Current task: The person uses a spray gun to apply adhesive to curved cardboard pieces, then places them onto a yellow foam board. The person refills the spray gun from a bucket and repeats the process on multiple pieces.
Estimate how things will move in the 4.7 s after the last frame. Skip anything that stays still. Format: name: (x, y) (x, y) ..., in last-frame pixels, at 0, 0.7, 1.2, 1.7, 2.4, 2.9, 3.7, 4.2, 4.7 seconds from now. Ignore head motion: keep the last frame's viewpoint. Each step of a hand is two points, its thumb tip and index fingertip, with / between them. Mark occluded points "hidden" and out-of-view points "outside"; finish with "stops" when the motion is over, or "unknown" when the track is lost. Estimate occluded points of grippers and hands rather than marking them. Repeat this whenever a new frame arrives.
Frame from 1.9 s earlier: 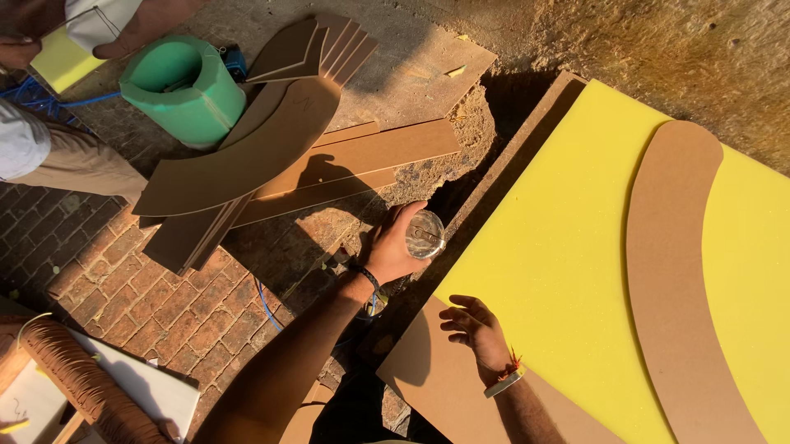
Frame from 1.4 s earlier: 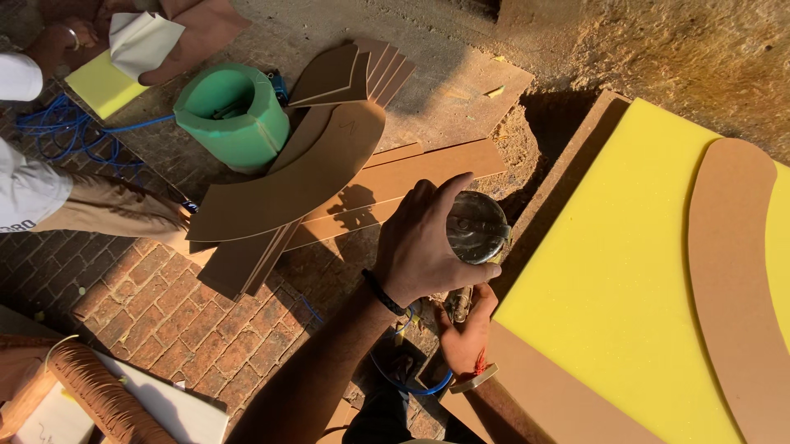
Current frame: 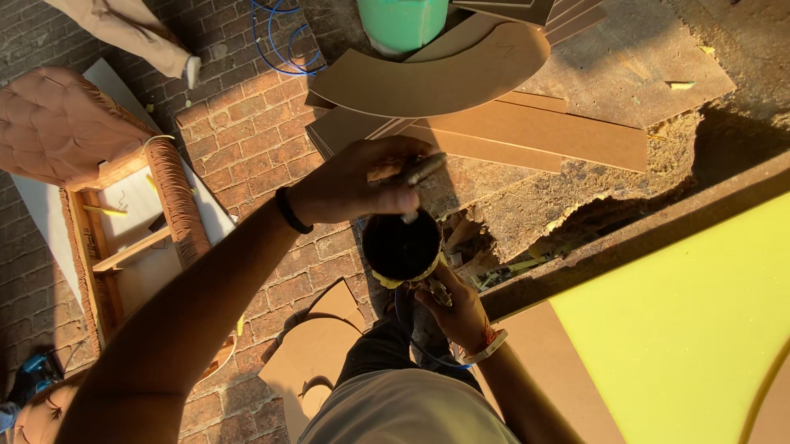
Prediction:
glue-crusted metal spray gun: (406, 254) (522, 252) (473, 196) (300, 235) outside outside outside outside outside
round metal spray gun cup lid: (422, 170) (427, 181) (389, 158) stops
left hand: (400, 190)/(431, 155) (409, 163)/(430, 175) (351, 236)/(359, 238) (343, 336)/(315, 308) outside outside outside outside outside
right hand: (420, 295)/(426, 258) (474, 289)/(503, 272) (440, 250)/(448, 234) (291, 301)/(303, 254) outside outside outside outside outside

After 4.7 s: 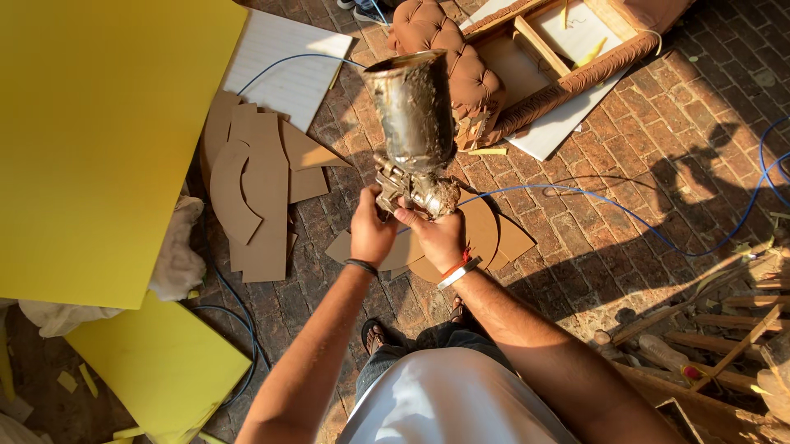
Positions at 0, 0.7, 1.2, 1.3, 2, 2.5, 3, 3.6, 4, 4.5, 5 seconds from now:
glue-crusted metal spray gun: (413, 136) (401, 137) (380, 122) (374, 132) (413, 130) (404, 117) (421, 143) (415, 139) (394, 98) (407, 109) (408, 97)
left hand: (399, 207)/(384, 189) (429, 255)/(433, 241) (432, 228)/(434, 216) (420, 218)/(424, 222) (436, 231)/(435, 241) (464, 243)/(455, 220) (476, 258)/(466, 249) (378, 180)/(372, 171) (332, 135)/(327, 127) (377, 125)/(365, 115) (393, 104)/(383, 98)
right hand: (399, 212)/(404, 200) (392, 236)/(383, 205) (383, 202)/(399, 179) (387, 218)/(404, 182) (397, 212)/(422, 164) (411, 177)/(419, 152) (431, 191)/(429, 180) (425, 191)/(419, 189) (396, 150)/(390, 155) (410, 165)/(420, 146) (420, 150)/(425, 132)

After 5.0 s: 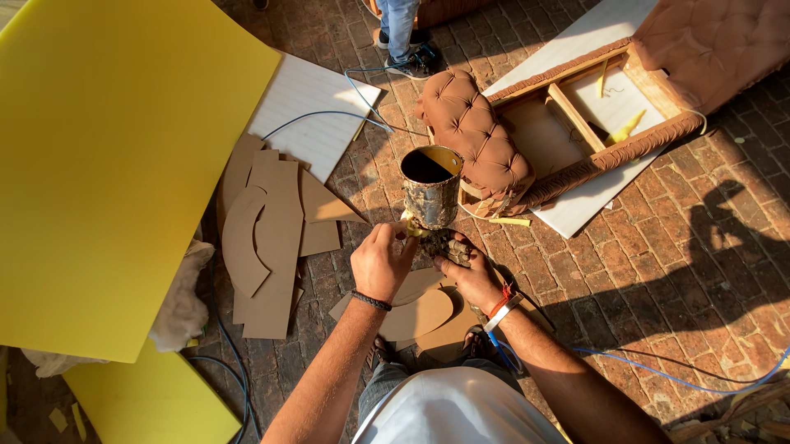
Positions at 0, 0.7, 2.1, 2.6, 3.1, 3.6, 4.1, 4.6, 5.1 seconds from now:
glue-crusted metal spray gun: (432, 200) (412, 192) (409, 181) (394, 177) (390, 175) (423, 196) (476, 243) (493, 247) (494, 251)
left hand: (413, 236)/(402, 228) (382, 247)/(382, 239) (367, 252)/(367, 241) (356, 249)/(356, 242) (353, 245)/(355, 237) (355, 246)/(357, 238) (399, 272)/(404, 266) (429, 299)/(431, 292) (433, 307)/(434, 298)
right hand: (440, 261)/(447, 237) (423, 244)/(424, 223) (415, 236)/(421, 220) (400, 231)/(403, 222) (403, 230)/(403, 221) (423, 251)/(427, 236) (461, 304)/(478, 282) (482, 307)/(491, 285) (484, 315)/(495, 292)

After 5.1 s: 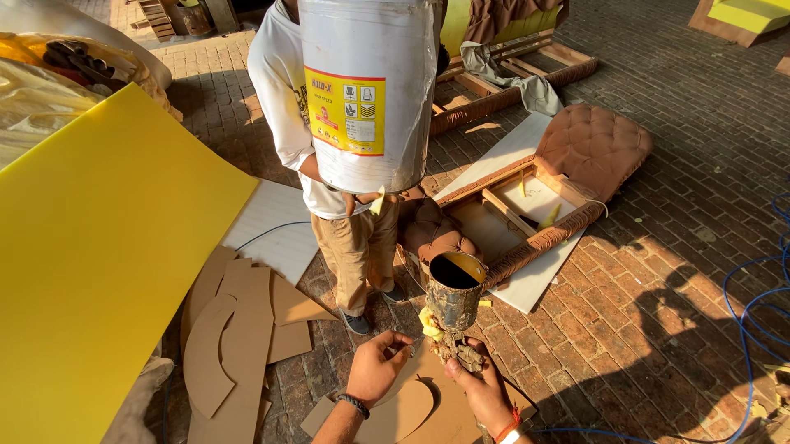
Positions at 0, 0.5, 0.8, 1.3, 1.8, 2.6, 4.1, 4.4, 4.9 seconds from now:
glue-crusted metal spray gun: (453, 303) (454, 300) (454, 299) (449, 305) (440, 302) (435, 309) outside outside outside
large white adhesive can with yellow label: (368, 96) (368, 96) (368, 96) (368, 96) (368, 96) (368, 96) (460, 183) (467, 249) (477, 436)
left hand: (407, 350)/(408, 344) (410, 345)/(410, 342) (408, 347)/(408, 344) (408, 352)/(410, 350) (404, 359)/(405, 357) (400, 362)/(402, 360) (491, 202)/(466, 180) (477, 260)/(449, 232) (455, 439)/(450, 394)
right hand: (453, 361)/(460, 342) (454, 357)/(460, 338) (454, 355)/(460, 340) (450, 364)/(456, 343) (443, 367)/(451, 342) (439, 372)/(447, 344) outside outside outside

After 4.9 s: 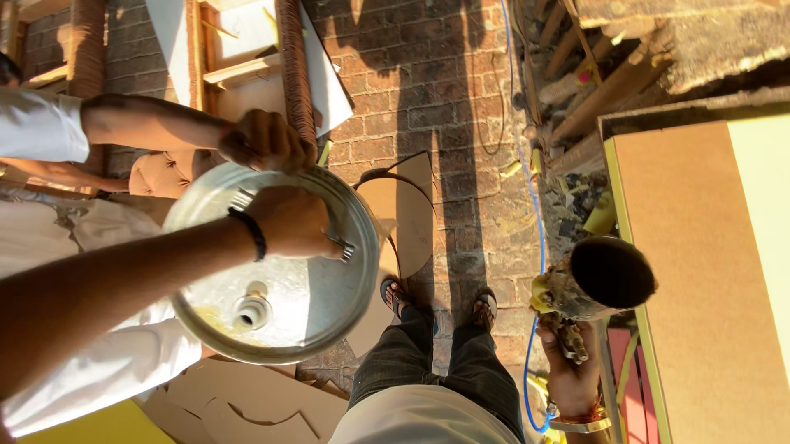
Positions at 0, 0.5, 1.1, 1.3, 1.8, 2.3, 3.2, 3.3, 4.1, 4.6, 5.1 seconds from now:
glue-crusted metal spray gun: (590, 290) (666, 411) (676, 339) (610, 272) (444, 228) (314, 224) (262, 251) (260, 258) (262, 263) (288, 263) (302, 273)
large white adhesive can with yellow label: (274, 261) (405, 285) (412, 320) (393, 336) (329, 384) (262, 381) (169, 294) (166, 294) (189, 283) (211, 279) (231, 278)
left hand: (337, 257)/(302, 242) (416, 300)/(402, 290) (421, 316)/(417, 321) (389, 320)/(393, 332) (322, 389)/(327, 389) (259, 396)/(264, 392) (175, 299)/(184, 299) (172, 292)/(181, 297) (203, 276)/(214, 277) (231, 271)/(240, 272) (258, 266)/(269, 271)
right hand: (545, 333)/(558, 314) (601, 429)/(631, 410) (629, 361)/(651, 337) (584, 303)/(593, 276) (457, 265)/(454, 240) (329, 245)/(332, 224) (265, 258)/(273, 239) (261, 265)/(273, 247) (272, 267)/(276, 251) (300, 270)/(304, 253) (310, 281)/(308, 266)

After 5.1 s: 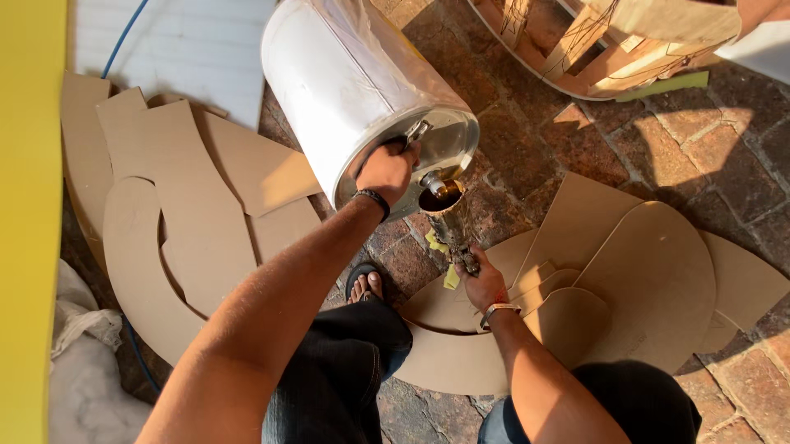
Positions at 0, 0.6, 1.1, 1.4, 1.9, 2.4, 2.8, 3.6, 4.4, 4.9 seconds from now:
glue-crusted metal spray gun: (448, 222) (441, 224) (439, 225) (439, 224) (446, 212) (446, 214) (442, 196) (440, 125) (467, 73) (536, 84)
large white adhesive can with yellow label: (368, 105) (361, 113) (366, 111) (367, 108) (366, 103) (367, 102) (360, 89) (334, 27) outside outside
left hand: (419, 139)/(417, 162) (401, 144)/(401, 170) (409, 152)/(408, 175) (412, 148)/(410, 171) (410, 127)/(407, 154) (409, 129)/(409, 154) (387, 91)/(389, 119) outside outside outside
right hand: (446, 252)/(466, 224) (443, 257)/(457, 230) (443, 261)/(457, 236) (443, 258)/(454, 232) (444, 247)/(459, 221) (444, 244)/(458, 219) (443, 233)/(456, 206) (443, 181)/(457, 153) (443, 132)/(454, 118) (489, 159)/(506, 140)

